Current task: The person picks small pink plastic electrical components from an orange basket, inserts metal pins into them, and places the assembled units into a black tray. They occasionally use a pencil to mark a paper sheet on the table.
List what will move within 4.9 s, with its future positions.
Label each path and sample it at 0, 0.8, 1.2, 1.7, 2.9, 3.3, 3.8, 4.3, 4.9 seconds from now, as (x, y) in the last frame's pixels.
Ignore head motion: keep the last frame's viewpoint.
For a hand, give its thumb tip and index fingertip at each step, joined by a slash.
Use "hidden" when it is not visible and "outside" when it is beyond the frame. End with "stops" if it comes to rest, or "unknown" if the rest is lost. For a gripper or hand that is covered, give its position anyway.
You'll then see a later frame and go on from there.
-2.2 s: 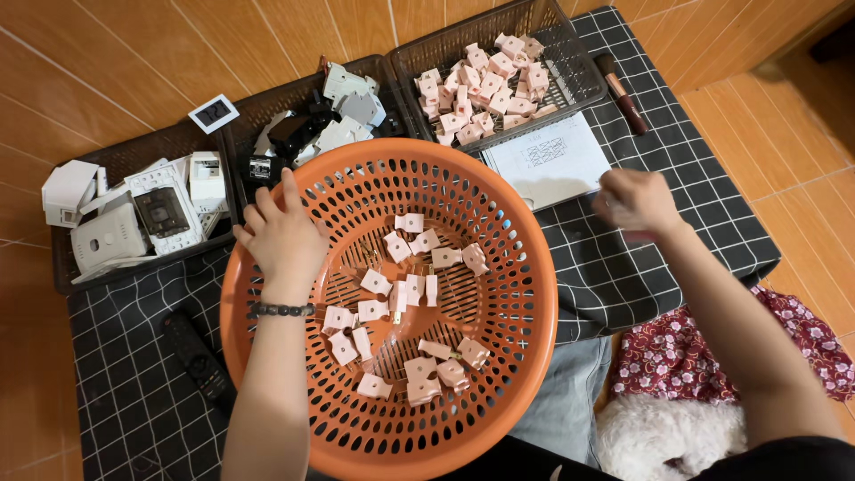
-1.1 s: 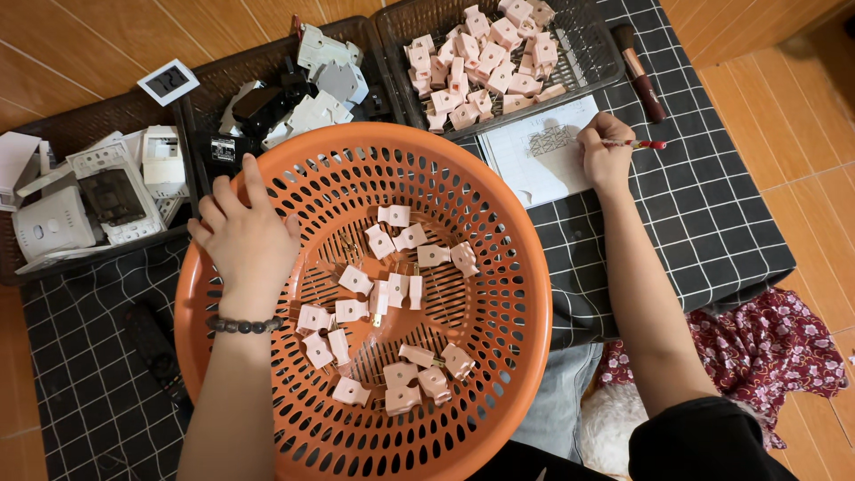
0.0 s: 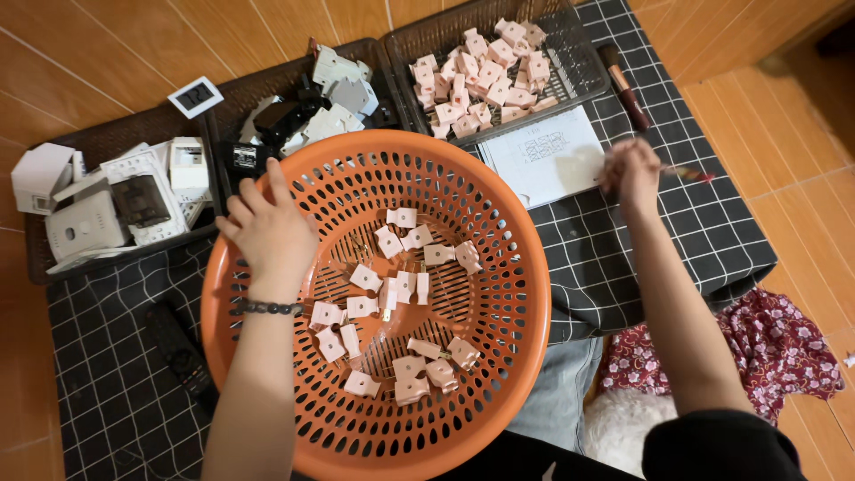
pencil with red end: (679, 171) (535, 238) stops
pink plastic plug: (365, 278) (365, 278) (358, 251) (344, 198) (295, 253) (304, 249) (308, 255) (306, 222) (292, 227)
left hand: (311, 222)/(269, 164) (306, 209)/(267, 161) (292, 201)/(266, 159) (307, 182)/(285, 151) (271, 259)/(244, 219) (267, 272)/(237, 241) (292, 288)/(265, 243) (275, 244)/(252, 205) (272, 260)/(237, 237)
right hand: (622, 151)/(615, 150) (381, 238)/(374, 237) (363, 273)/(369, 265) (337, 228)/(332, 198) (369, 235)/(345, 201) (367, 217)/(335, 192) (358, 242)/(342, 227) (364, 206)/(320, 171) (351, 161)/(309, 197)

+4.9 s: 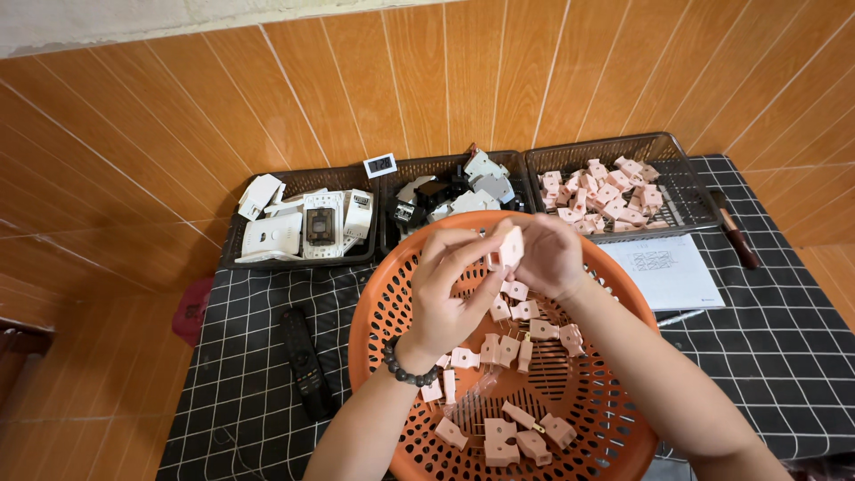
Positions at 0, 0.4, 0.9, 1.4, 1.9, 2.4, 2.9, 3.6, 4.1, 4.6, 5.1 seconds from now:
pink plastic plug: (509, 247) (519, 261) (513, 256) (517, 248) (520, 252) (507, 251) (516, 248) (488, 254) (492, 247) (495, 242) (504, 250)
left hand: (498, 263)/(495, 238) (511, 267)/(509, 232) (503, 268)/(496, 231) (500, 264)/(498, 227) (508, 268)/(495, 229) (494, 250)/(499, 224) (511, 269)/(500, 230) (482, 248)/(485, 253) (479, 251)/(477, 220) (491, 256)/(479, 221) (489, 259)/(496, 247)
right hand: (538, 219)/(494, 238) (517, 243)/(491, 240) (533, 238)/(490, 244) (545, 239)/(521, 249) (553, 244)/(525, 261) (541, 266)/(509, 262) (550, 227)/(504, 250) (507, 277)/(492, 266) (518, 237)/(486, 230) (500, 238)/(476, 253) (512, 235)/(485, 236)

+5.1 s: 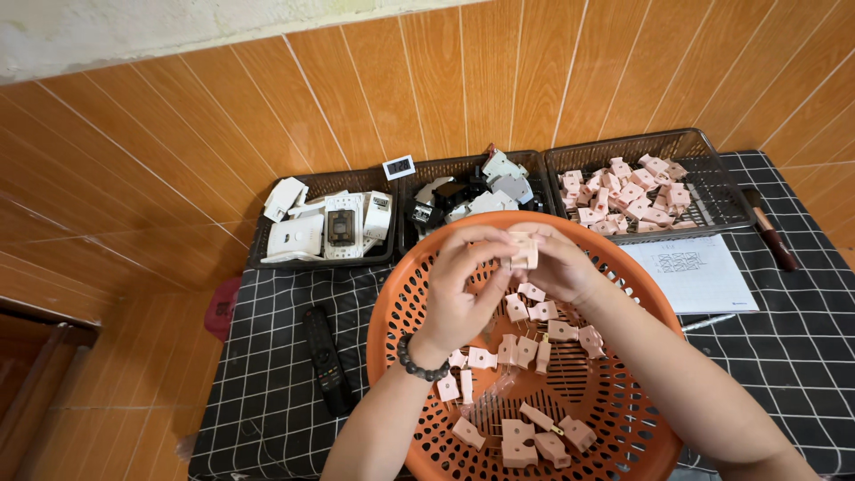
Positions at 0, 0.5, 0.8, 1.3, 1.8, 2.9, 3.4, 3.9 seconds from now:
left hand: (506, 261)/(513, 248) (514, 253)/(514, 221) (509, 254)/(504, 218) (514, 255)/(510, 223) (524, 263)/(518, 231) (526, 264)/(523, 240) (535, 269)/(518, 232) (493, 254)/(513, 249)
right hand: (531, 236)/(503, 237) (547, 247)/(533, 226) (544, 230)/(528, 223) (546, 232)/(532, 225) (563, 238)/(547, 239) (549, 232)/(521, 232) (544, 241)/(537, 245) (525, 263)/(527, 246)

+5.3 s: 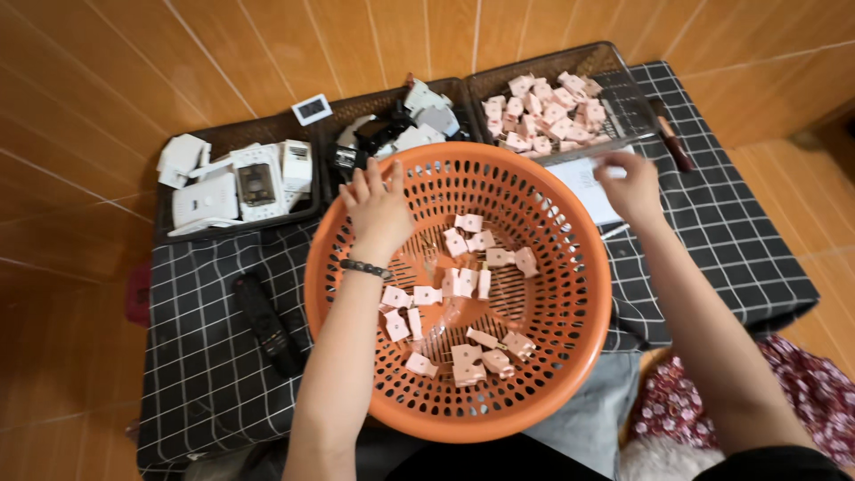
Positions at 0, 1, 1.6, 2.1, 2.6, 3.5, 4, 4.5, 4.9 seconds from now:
pencil with red end: (615, 231) (700, 186) (667, 157) (669, 166) (661, 169) (635, 245) (634, 227) stops
pink plastic plug: (456, 242) (456, 242) (456, 242) (456, 242) (456, 242) (456, 242) (456, 242) (460, 229) (464, 215)
left hand: (402, 218)/(397, 166) (410, 216)/(396, 165) (411, 221)/(398, 164) (411, 221)/(398, 165) (412, 219)/(399, 163) (415, 222)/(403, 163) (408, 207)/(405, 159) (406, 211)/(408, 155) (435, 191)/(421, 157)
right hand: (594, 168)/(592, 161) (668, 180)/(673, 182) (632, 167)/(626, 166) (640, 173)/(631, 176) (633, 169)/(625, 172) (656, 244)/(667, 218) (478, 196)/(473, 191) (447, 238)/(449, 237) (463, 180)/(457, 167)

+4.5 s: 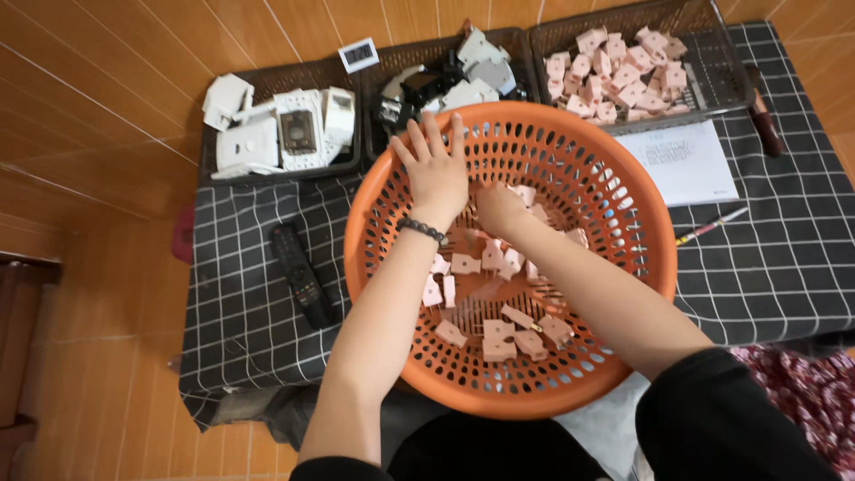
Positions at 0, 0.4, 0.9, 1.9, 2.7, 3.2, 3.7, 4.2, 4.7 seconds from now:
pink plastic plug: (507, 202) (515, 187) (532, 158) (544, 169) (521, 159) (507, 157) (504, 152) (510, 152) (502, 156)
left hand: (448, 177)/(456, 116) (482, 158)/(471, 118) (519, 200)/(500, 146) (532, 191)/(521, 150) (516, 158)/(517, 125) (523, 159)/(520, 122) (519, 170)/(502, 127) (507, 154)/(506, 103) (517, 172)/(491, 125)
right hand: (485, 210)/(488, 209) (516, 148)/(510, 133) (548, 167)/(521, 121) (586, 144)/(516, 143) (535, 179)/(482, 133) (550, 124)/(509, 138) (535, 138)/(511, 151) (525, 147)/(483, 130) (530, 146)/(487, 149)

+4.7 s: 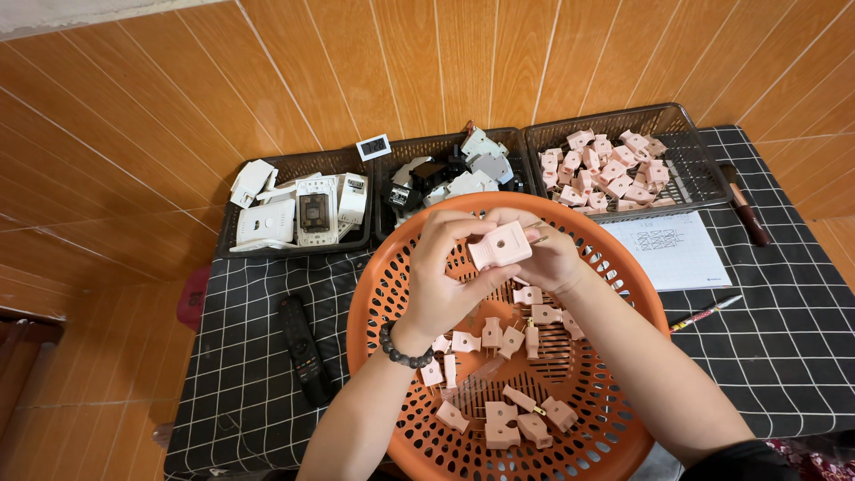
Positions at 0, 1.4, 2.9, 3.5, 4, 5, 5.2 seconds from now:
pink plastic plug: (501, 246) (504, 225) (512, 260) (502, 236) (499, 232) (488, 237) (487, 237)
left hand: (514, 264)/(489, 223) (499, 244)/(502, 200) (524, 276)/(508, 238) (501, 250)/(486, 212) (501, 240)/(499, 217) (499, 239)/(504, 222) (493, 238)/(504, 234)
right hand: (527, 235)/(488, 236) (516, 237)/(493, 223) (510, 234)/(508, 269) (525, 213)/(532, 259) (525, 216)/(517, 229) (514, 233)/(507, 232) (514, 229)/(503, 230)

